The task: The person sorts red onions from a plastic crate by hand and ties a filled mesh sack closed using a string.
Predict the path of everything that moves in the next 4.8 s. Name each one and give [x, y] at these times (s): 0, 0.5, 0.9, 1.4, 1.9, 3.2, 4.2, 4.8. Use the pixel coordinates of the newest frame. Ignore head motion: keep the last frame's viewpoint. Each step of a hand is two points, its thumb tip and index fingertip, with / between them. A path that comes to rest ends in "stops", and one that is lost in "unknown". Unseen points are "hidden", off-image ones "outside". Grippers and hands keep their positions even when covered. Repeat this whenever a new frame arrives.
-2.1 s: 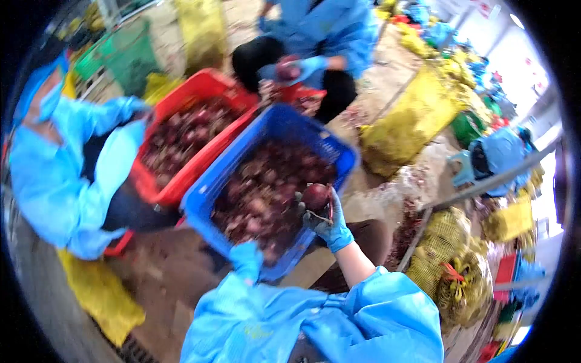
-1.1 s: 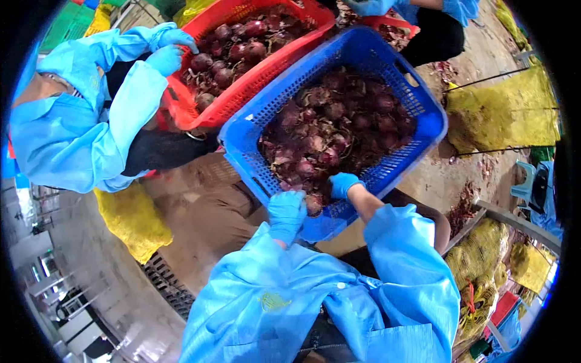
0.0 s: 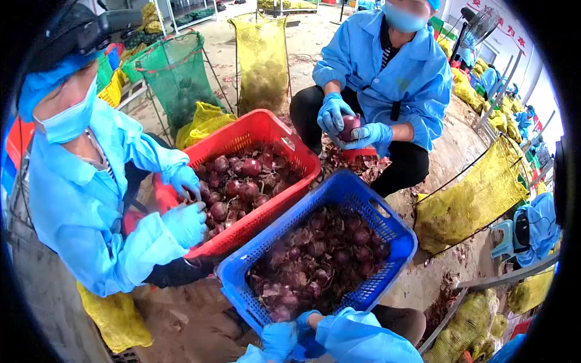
pale red onion: hidden [314, 304] [309, 337] [268, 328] [280, 343] [429, 307] hidden hidden
red onion with loose skin: hidden [326, 326] [319, 344] [310, 344] [321, 336] [443, 281] hidden hidden
left hand: [296, 328]/[292, 329] [293, 324]/[291, 313] [301, 335]/[313, 320] [254, 325]/[267, 316] [264, 333]/[276, 325] [321, 329]/[314, 314] [361, 324]/[356, 306] [234, 285]/[218, 282]
right hand: [299, 331]/[303, 327] [324, 300]/[312, 311] [324, 315]/[306, 314] [320, 328]/[297, 330] [326, 344]/[325, 321] [452, 291]/[441, 283] [395, 262]/[386, 257] [292, 303]/[294, 290]

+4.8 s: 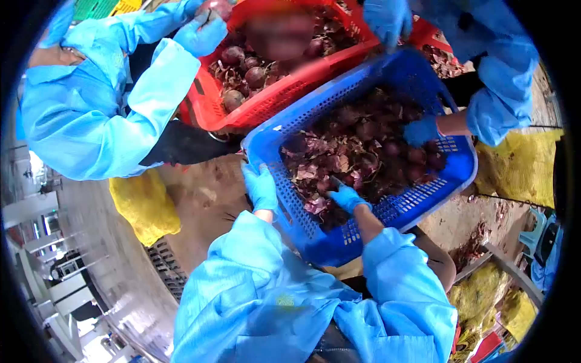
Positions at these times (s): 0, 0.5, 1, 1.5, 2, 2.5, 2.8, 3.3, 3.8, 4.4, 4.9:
blue plastic crate: [361, 156] [358, 158] [360, 159] [361, 158] [361, 160] [360, 160] [362, 158] [371, 157] [352, 142] [362, 156] [354, 146]
red onion: [325, 185] [316, 181] [321, 192] [324, 185] [308, 144] [292, 161] [325, 179] [315, 132] hidden hidden hidden
left hand: [263, 163]/[245, 159] [262, 164]/[249, 160] [263, 163]/[250, 159] [265, 162]/[251, 158] [261, 163]/[249, 159] [263, 163]/[251, 158] [264, 161]/[255, 156] [266, 158]/[259, 153] [269, 144]/[263, 140] [265, 155]/[259, 151] [262, 166]/[253, 162]
right hand: [327, 193]/[332, 178] [318, 196]/[320, 166] [345, 189]/[322, 177] [351, 178]/[321, 173] [324, 146]/[323, 128] [314, 168]/[312, 138] [341, 165]/[324, 164] [340, 116]/[314, 114] unknown

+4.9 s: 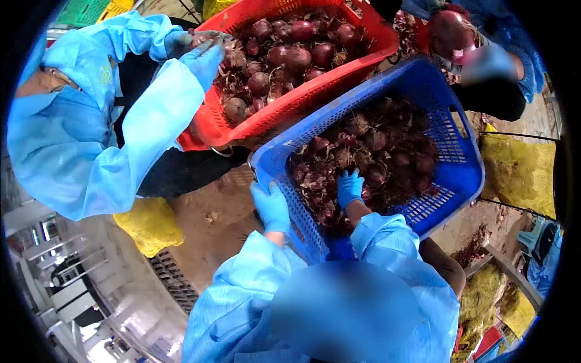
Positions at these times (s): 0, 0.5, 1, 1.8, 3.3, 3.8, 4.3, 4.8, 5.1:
blue plastic crate: [368, 162] [370, 165] [365, 157] [375, 205] [389, 180] [370, 167] [362, 164] [366, 172] [370, 174]
left hand: [272, 182]/[262, 177] [273, 182]/[265, 176] [272, 183]/[262, 179] [334, 236]/[319, 201] [333, 239]/[332, 221] [271, 177]/[254, 170] [271, 183]/[257, 177] stops
right hand: [342, 186]/[342, 176] [341, 252]/[338, 239] [349, 182]/[349, 174] [369, 251]/[355, 213] unknown

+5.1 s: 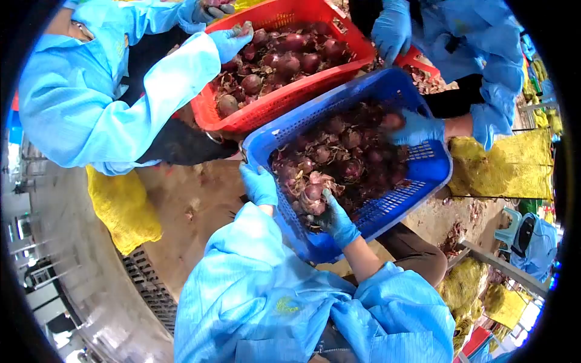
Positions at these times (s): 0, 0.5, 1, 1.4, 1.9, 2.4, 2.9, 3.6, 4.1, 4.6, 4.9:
red onion: [314, 196] [415, 203] hidden hidden hidden hidden hidden hidden hidden hidden hidden
red onion: hidden hidden hidden hidden hidden [333, 194] [387, 204] hidden hidden hidden hidden
left hand: [260, 167]/[245, 161] [254, 162]/[248, 160] [249, 161]/[242, 160] [255, 166]/[244, 162] [257, 167]/[245, 163] [262, 159]/[242, 155] [299, 156]/[280, 138] [311, 108]/[318, 115] [255, 169]/[244, 165] stops
right hand: [327, 191]/[312, 189] [435, 208]/[415, 193] unknown

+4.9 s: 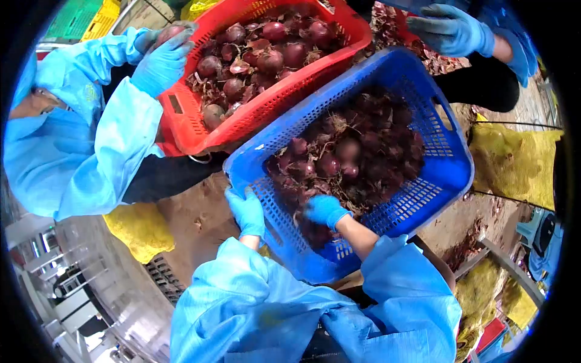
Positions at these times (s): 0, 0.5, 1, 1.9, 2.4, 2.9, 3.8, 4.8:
blue plastic crate: [350, 165] [336, 161] [347, 174] [355, 164] [352, 173] [344, 160] [358, 165] [362, 169]
red onion: hidden [326, 164] [318, 214] hidden hidden hidden hidden hidden
red onion: hidden hidden hidden hidden hidden hidden [409, 231] [374, 245]
left hand: [247, 188]/[235, 183] [246, 187]/[234, 183] [250, 185]/[239, 180] [249, 166]/[240, 162] [246, 185]/[237, 180] [246, 187]/[233, 182] [298, 163]/[306, 156] [277, 165]/[262, 157]
right hand: [304, 214]/[308, 207] [305, 179]/[301, 154] [337, 213]/[320, 194] unknown

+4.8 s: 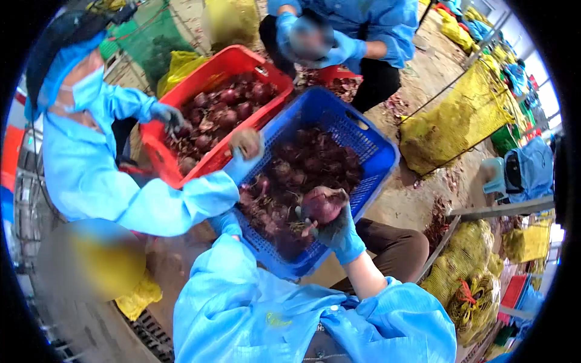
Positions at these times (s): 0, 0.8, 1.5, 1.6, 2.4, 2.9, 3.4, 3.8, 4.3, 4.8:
blue plastic crate: [309, 181] [313, 201] [309, 181] [306, 182] [300, 179] [297, 179] [299, 183] stops
red onion: [322, 205] [304, 236] [516, 106] [516, 102] hidden hidden hidden hidden hidden hidden
large red onion: hidden hidden hidden hidden hidden [296, 184] [282, 198] [296, 199] [469, 136] hidden
left hand: [243, 192]/[231, 191] [307, 243]/[301, 222] [250, 220]/[227, 214] [239, 218]/[215, 215] [224, 213]/[219, 210] [225, 213]/[219, 211] [225, 208]/[218, 205] [224, 209]/[217, 205] [222, 205]/[218, 201] [219, 212]/[214, 209]
right hand: [345, 189]/[314, 191] [319, 236]/[316, 219] [521, 104]/[524, 110] [515, 99]/[515, 98] [323, 191]/[325, 174] [307, 172]/[297, 175] [305, 187]/[279, 190] [322, 192]/[279, 197] [493, 137]/[478, 120] [403, 145]/[391, 139]

